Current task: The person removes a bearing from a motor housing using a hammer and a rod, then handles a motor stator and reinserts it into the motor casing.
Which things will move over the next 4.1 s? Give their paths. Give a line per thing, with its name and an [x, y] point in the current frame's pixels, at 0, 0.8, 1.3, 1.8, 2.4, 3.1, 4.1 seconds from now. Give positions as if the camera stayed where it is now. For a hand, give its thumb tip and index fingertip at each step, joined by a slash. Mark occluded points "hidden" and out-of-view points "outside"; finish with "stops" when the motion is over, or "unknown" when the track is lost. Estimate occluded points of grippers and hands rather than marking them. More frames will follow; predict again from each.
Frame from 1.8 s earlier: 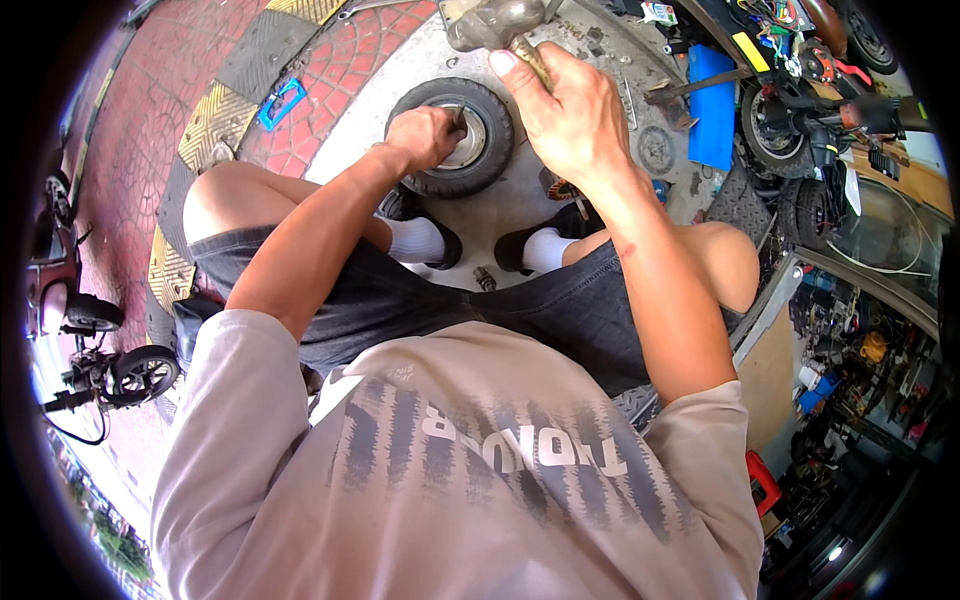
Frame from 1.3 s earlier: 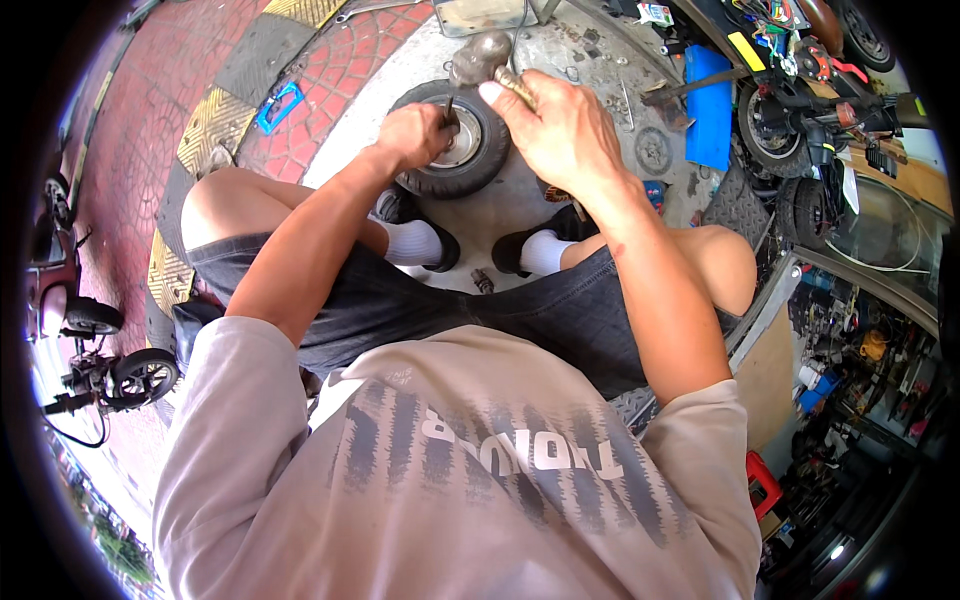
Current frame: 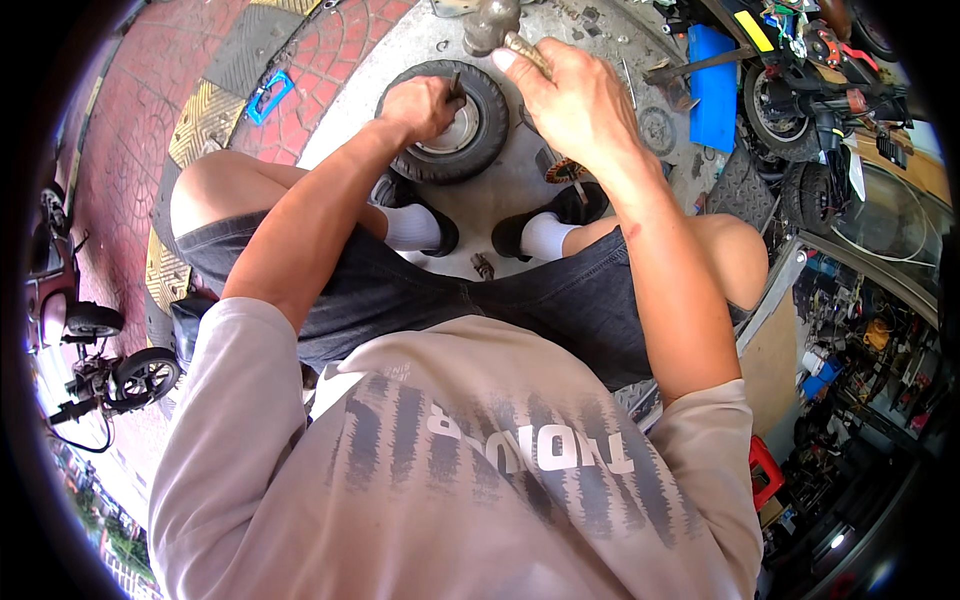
ball-peen hammer with wooden handle: [523, 49] [518, 50] [539, 42] [839, 328] [575, 336] hidden hidden
long steel rod: [454, 88] [445, 78] [443, 88] [423, 64] outside outside outside
left hand: [462, 102]/[454, 97] [454, 92]/[444, 88] [452, 95]/[439, 94] [447, 66]/[436, 72] outside outside outside
right hand: [506, 58]/[537, 73] [504, 58]/[538, 82] [515, 47]/[543, 67] [850, 311]/[822, 290] [544, 336]/[551, 328] [587, 351]/[579, 356] [681, 27]/[675, 35]

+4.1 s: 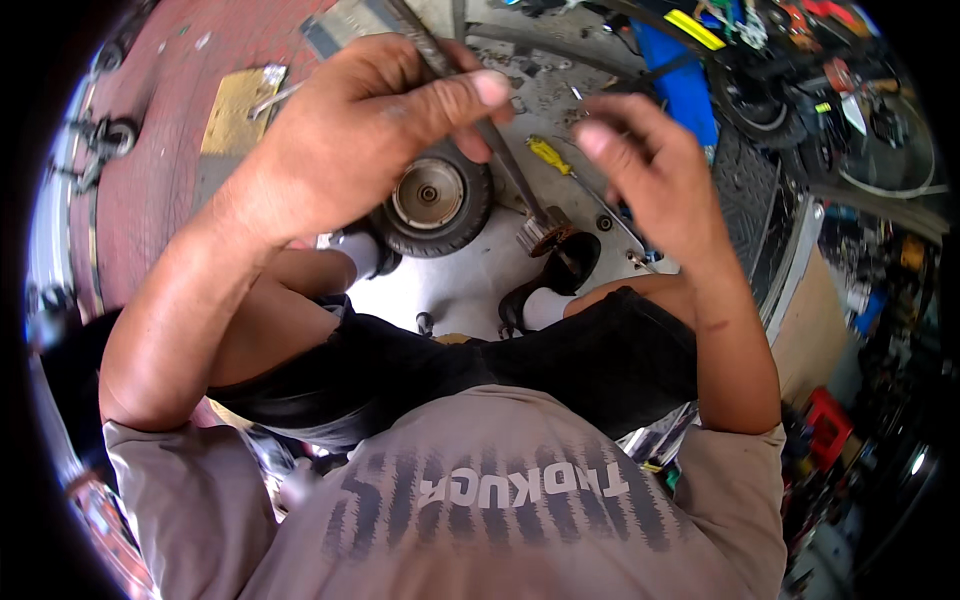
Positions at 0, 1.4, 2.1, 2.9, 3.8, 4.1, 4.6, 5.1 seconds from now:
long steel rod: [468, 102] [586, 51] [578, 56] [517, 6] [465, 164] [472, 138] [671, 327] [671, 435]
round silver motor cover: hidden [511, 472] [511, 472] [498, 451] [601, 300] [590, 291] stops
left hand: [508, 90]/[494, 128] [552, 73]/[539, 71] [550, 85]/[530, 82] [519, 44]/[488, 50] [503, 167]/[462, 170] [532, 176]/[492, 187] [722, 305]/[691, 320] [595, 279]/[585, 282]
right hand: [585, 141]/[590, 124] [500, 324]/[490, 328] [486, 334]/[475, 337] [476, 445]/[475, 439] [579, 332]/[574, 329] [602, 329]/[599, 326] [693, 387]/[711, 324] [741, 424]/[728, 412]

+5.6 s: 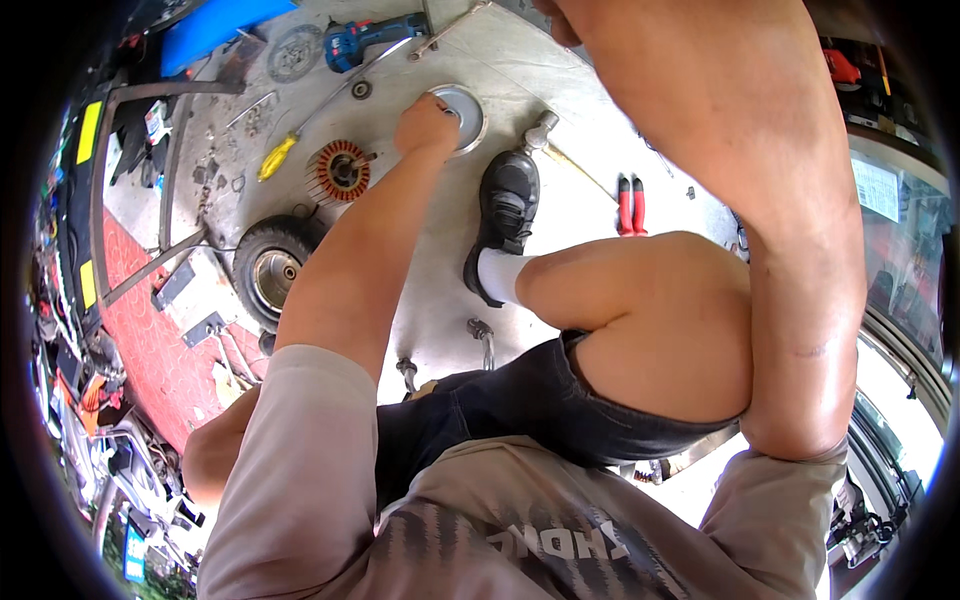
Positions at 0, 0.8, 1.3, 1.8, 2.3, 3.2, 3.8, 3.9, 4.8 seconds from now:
ball-peen hammer with wooden handle: [564, 157] [564, 157] [564, 157] [564, 157] [576, 154] [362, 196] [428, 213] [430, 210] [440, 199]
long steel rod: [568, 69] [621, 69] [595, 21] [582, 85] [590, 65] stops
round silver motor cover: [453, 118] [449, 122] [444, 121] [448, 158] [433, 172] [422, 184] [421, 191] stops
left hand: [453, 110]/[446, 101] [437, 115]/[434, 111] [427, 145]/[423, 157] [425, 183]/[426, 189] [424, 188]/[427, 195] [426, 199]/[431, 207] [428, 208]/[426, 216] stops
right hand: outside/[569, 34] outside/[541, 5] outside/[541, 6] [577, 132]/[577, 129] [585, 157]/[600, 148] [383, 164]/[416, 181] [422, 197]/[458, 219] stops

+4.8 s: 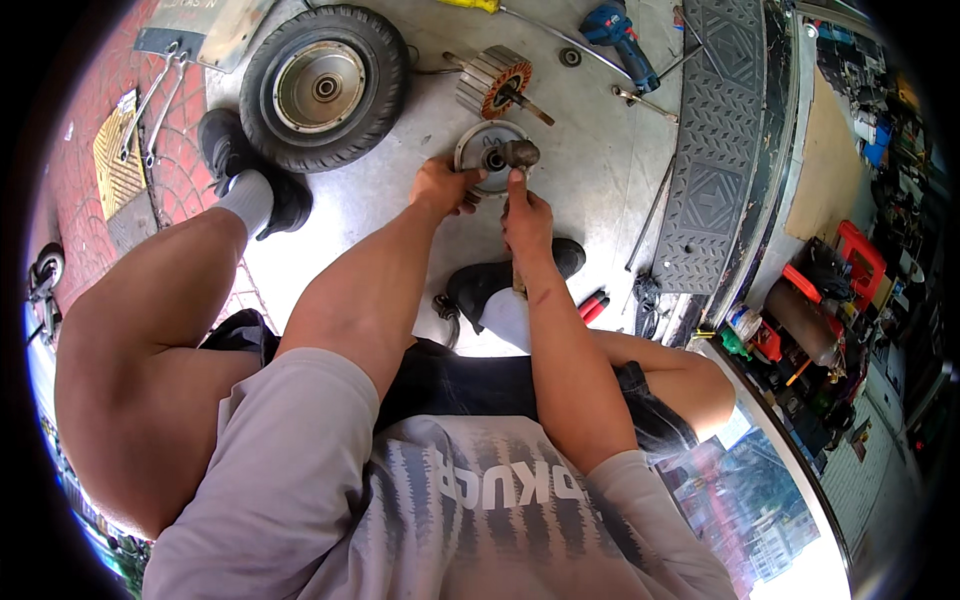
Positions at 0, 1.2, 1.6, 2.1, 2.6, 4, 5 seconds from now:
ball-peen hammer with wooden handle: [518, 190] [565, 208] [565, 208] [565, 208] [565, 208] [579, 193] [526, 206]
small ball bearing: [570, 57] [570, 57] [571, 60] [603, 45] [640, 55] [568, 82] [568, 82]
right hand: [515, 174]/[502, 211] [581, 129]/[603, 129] [551, 66]/[587, 62] [628, 62]/[592, 46] [671, 83]/[616, 43] [558, 191]/[557, 210] [521, 211]/[529, 215]

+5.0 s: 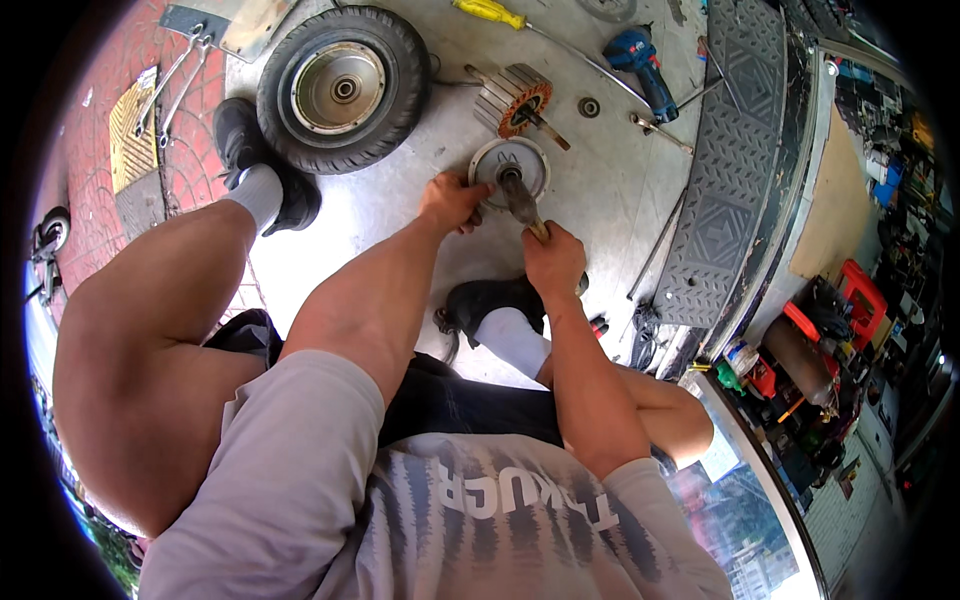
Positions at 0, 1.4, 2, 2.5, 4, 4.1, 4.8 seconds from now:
ball-peen hammer with wooden handle: [535, 226] [544, 200] [539, 209] [530, 206] [546, 212] [538, 212] [547, 211]
right hand: [529, 231]/[538, 235] [533, 207]/[537, 215] [530, 214]/[533, 219] [526, 211]/[531, 215] [535, 219]/[539, 228] [531, 218]/[535, 226] [532, 213]/[533, 222]

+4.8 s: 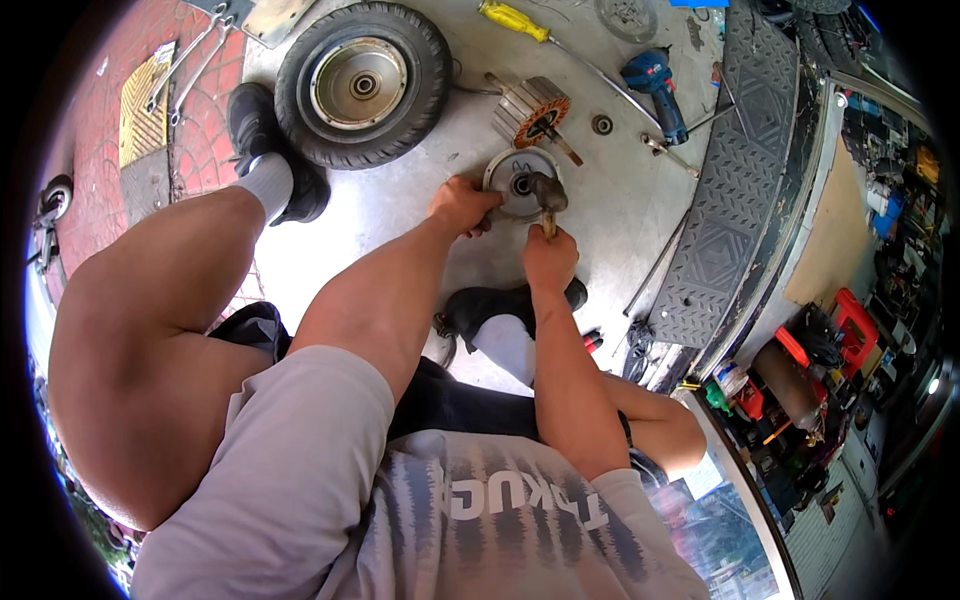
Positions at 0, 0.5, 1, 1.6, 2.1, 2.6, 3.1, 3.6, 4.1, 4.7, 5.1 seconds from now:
ball-peen hammer with wooden handle: [549, 222] [553, 219] [534, 223] [542, 215] [533, 238] [553, 209] [552, 222] [527, 230] [525, 208] [526, 233] [526, 218]
right hand: [534, 223]/[534, 232] [538, 224]/[538, 231] [528, 226]/[531, 232] [536, 219]/[540, 228] [531, 241]/[537, 246] [546, 216]/[550, 223] [545, 228]/[548, 237] [524, 237]/[530, 244] [525, 216]/[525, 223] [524, 241]/[527, 247] [521, 224]/[524, 230]

